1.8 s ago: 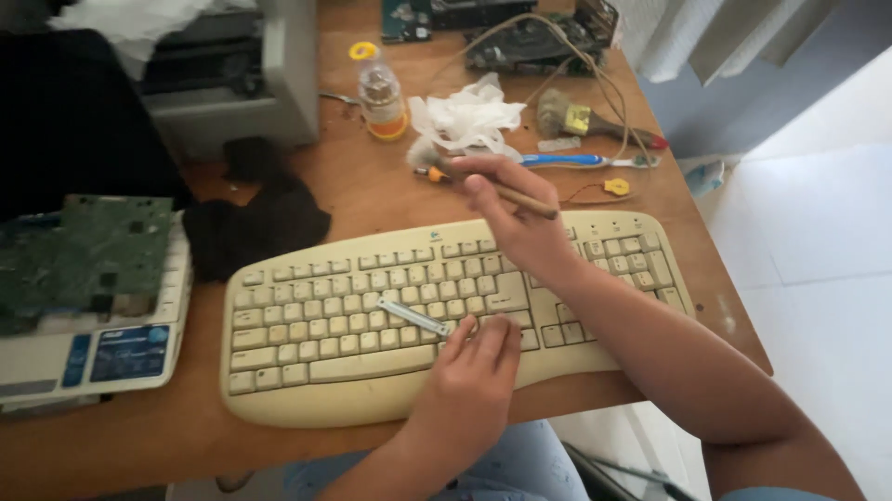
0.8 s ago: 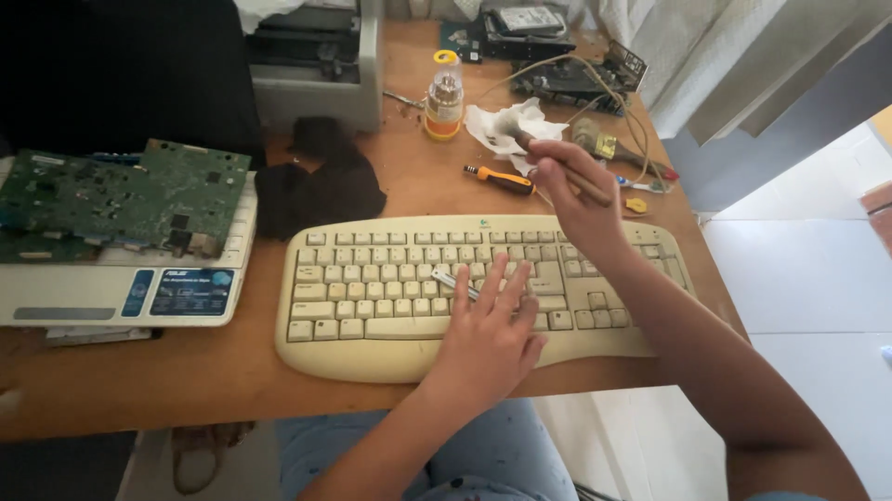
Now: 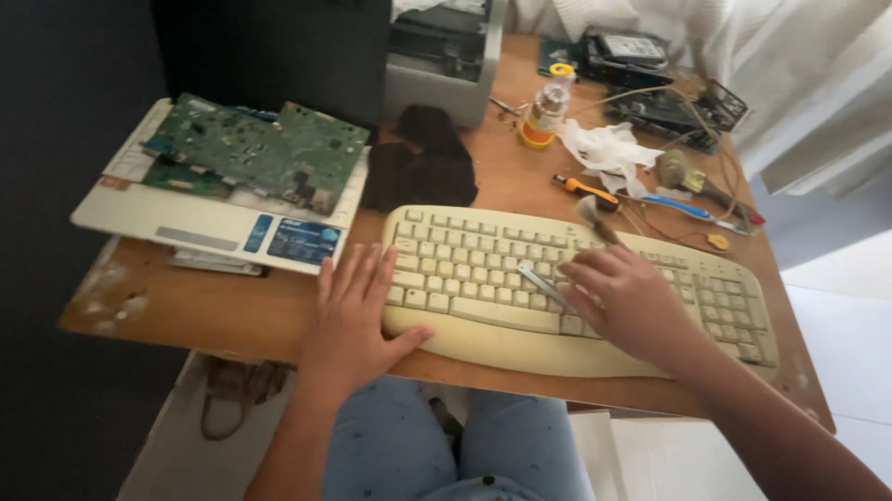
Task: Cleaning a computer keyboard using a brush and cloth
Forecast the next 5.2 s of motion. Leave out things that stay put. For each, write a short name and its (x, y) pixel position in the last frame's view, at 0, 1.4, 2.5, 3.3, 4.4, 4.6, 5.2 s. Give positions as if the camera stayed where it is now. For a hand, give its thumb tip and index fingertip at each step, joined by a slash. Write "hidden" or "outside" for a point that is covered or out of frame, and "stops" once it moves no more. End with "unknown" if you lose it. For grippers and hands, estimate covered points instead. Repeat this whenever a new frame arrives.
wooden-handled brush with white bristles: (604, 228) (604, 228) (604, 228) (604, 228) (604, 228) (604, 228) (624, 226)
flat metal strip: (545, 288) hidden (401, 311) (411, 309) (413, 296) (434, 291) (501, 275)
cream keycap: (394, 295) (394, 295) hidden hidden (394, 299) (381, 293) (368, 291)
left hand: (438, 336)/(398, 248) (386, 319)/(397, 294) (391, 319)/(401, 301) (396, 313)/(405, 298) (391, 308)/(399, 286) (380, 302)/(392, 280) (362, 297)/(370, 277)
right hand: (562, 292)/(559, 273) (415, 310)/(419, 305) (429, 326)/(420, 303) (429, 324)/(428, 303) (432, 304)/(429, 297) (468, 277)/(462, 270) (629, 252)/(622, 219)

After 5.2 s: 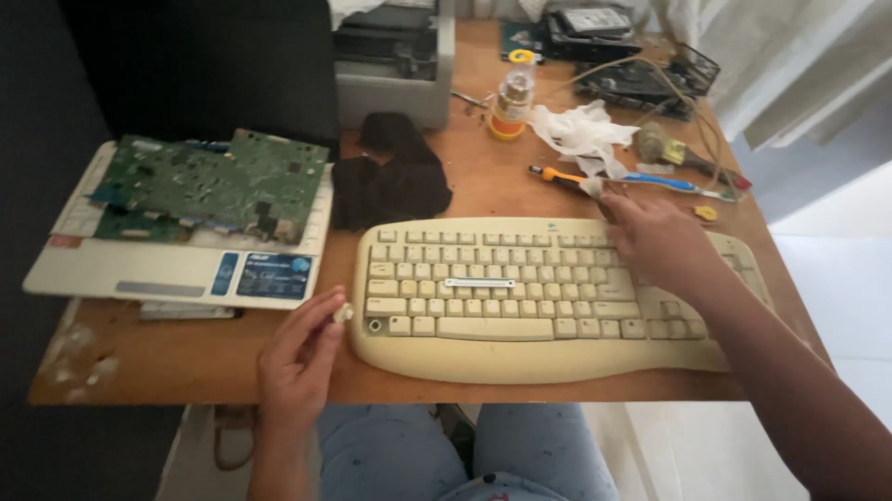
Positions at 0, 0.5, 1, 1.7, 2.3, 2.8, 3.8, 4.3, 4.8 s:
wooden-handled brush with white bristles: (605, 207) (523, 221) (477, 265) (462, 277) (455, 312) (484, 230) (490, 230) (486, 233) (483, 237)
cream keycap: (343, 313) (367, 273) (378, 286) (376, 288) (375, 308) (364, 304) (375, 327) stops
left hand: (336, 322)/(342, 299) (371, 288)/(366, 256) (378, 302)/(371, 272) (384, 308)/(375, 271) (391, 311)/(350, 254) (370, 309)/(371, 286) (371, 339)/(376, 316) stops
right hand: (614, 232)/(604, 198) (503, 227)/(481, 199) (444, 278)/(430, 263) (426, 292)/(415, 275) (424, 333)/(404, 312) (454, 236)/(445, 218) (454, 232)/(442, 222) (452, 236)/(440, 226) (450, 242)/(440, 231)

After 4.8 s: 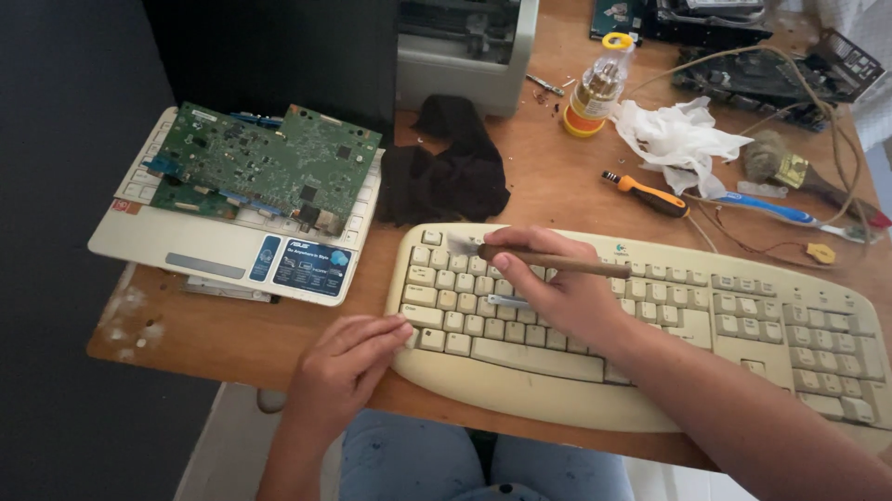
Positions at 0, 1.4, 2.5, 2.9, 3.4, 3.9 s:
wooden-handled brush with white bristles: (538, 259) (544, 273) (541, 277) (541, 273) (527, 270) (545, 271)
left hand: (397, 349)/(411, 326) (412, 352)/(409, 331) (423, 355)/(415, 325) (414, 357)/(413, 333) (420, 364)/(414, 333) (418, 373)/(402, 322)

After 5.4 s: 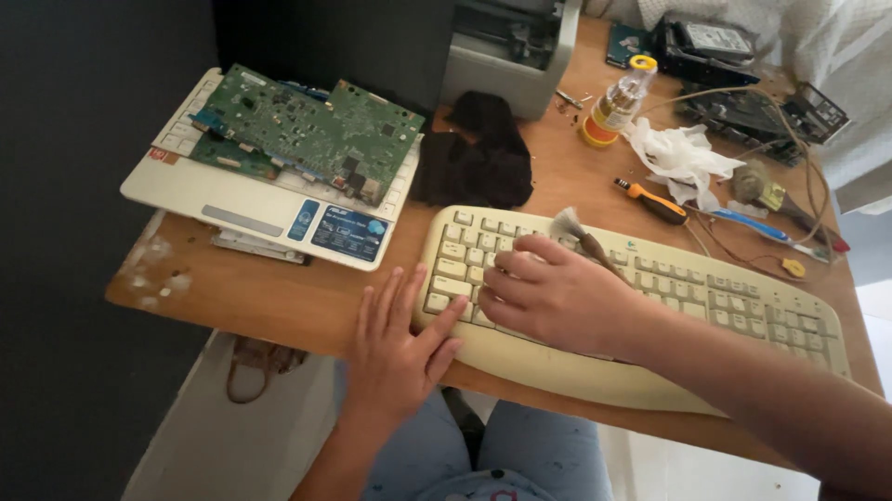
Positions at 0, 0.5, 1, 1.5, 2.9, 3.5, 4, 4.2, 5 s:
flat metal strip: hidden hidden (467, 315) (467, 317) (489, 309) (483, 307) stops
left hand: (459, 339)/(464, 296) (455, 340)/(461, 298) (454, 339)/(460, 299) (455, 339)/(458, 295) (468, 312)/(482, 289) (463, 309)/(479, 291) (459, 309)/(474, 293) stops
right hand: (493, 301)/(489, 297) (489, 325)/(481, 310) (501, 338)/(481, 308) (502, 349)/(488, 306) (501, 326)/(500, 313) (500, 312)/(509, 312) (496, 312)/(496, 295) (486, 312)/(488, 295) (493, 322)/(494, 301)

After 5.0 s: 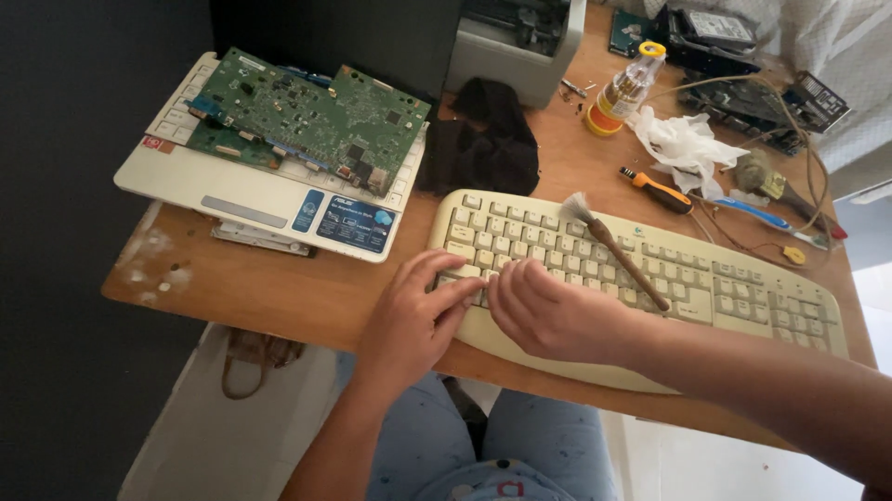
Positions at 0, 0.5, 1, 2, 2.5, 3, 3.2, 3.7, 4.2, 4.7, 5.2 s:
flat metal strip: (492, 294) (490, 295) hidden hidden (483, 292) (488, 291) (489, 294) hidden hidden hidden (536, 268)
left hand: (465, 299)/(483, 280) (471, 297)/(485, 282) (467, 297)/(480, 281) (468, 293)/(480, 275) (469, 289)/(481, 274) (473, 291)/(484, 274) (476, 292)/(484, 276) (478, 290)/(487, 275) (478, 287)/(483, 263) (477, 283)/(484, 271) (486, 279)/(485, 249)
right hand: (505, 309)/(506, 288) (524, 309)/(511, 290) (499, 295)/(501, 291) (498, 310)/(490, 279) (511, 302)/(504, 273) (515, 296)/(511, 274) (514, 298)/(509, 276) (509, 303)/(501, 282) (515, 283)/(514, 284) (545, 275)/(532, 258) (538, 289)/(546, 254)

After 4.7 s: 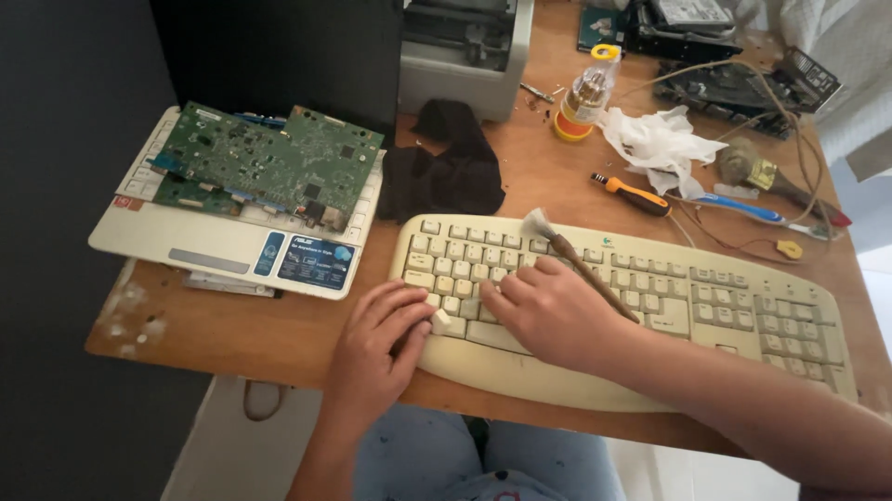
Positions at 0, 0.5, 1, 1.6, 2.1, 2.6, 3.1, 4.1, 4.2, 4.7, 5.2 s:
wooden-handled brush with white bristles: (581, 266) (581, 266) (542, 216) (524, 226) (520, 255) (511, 268) (520, 241) (517, 241) (513, 245) stops
flat metal strip: hidden (490, 298) (510, 304) stops
cream keycap: (439, 320) (433, 304) (451, 239) (477, 260) (468, 258) (465, 273) (467, 269) (420, 296) (418, 312) (435, 322) (442, 323)
left hand: (425, 322)/(435, 307) (436, 316)/(433, 286) (454, 260)/(447, 211) (470, 278)/(453, 211) (462, 269)/(473, 236) (486, 280)/(468, 260) (477, 280)/(433, 209) (430, 311)/(429, 275) (419, 326)/(419, 292) (437, 331)/(428, 310) (441, 333)/(444, 302)
right hand: (501, 304)/(488, 287) (492, 321)/(499, 283) (553, 235)/(546, 213) (541, 246)/(518, 224) (531, 273)/(511, 246) (523, 279)/(504, 263) (534, 258)/(516, 240) (542, 254)/(519, 240) (541, 256)/(515, 242) stops

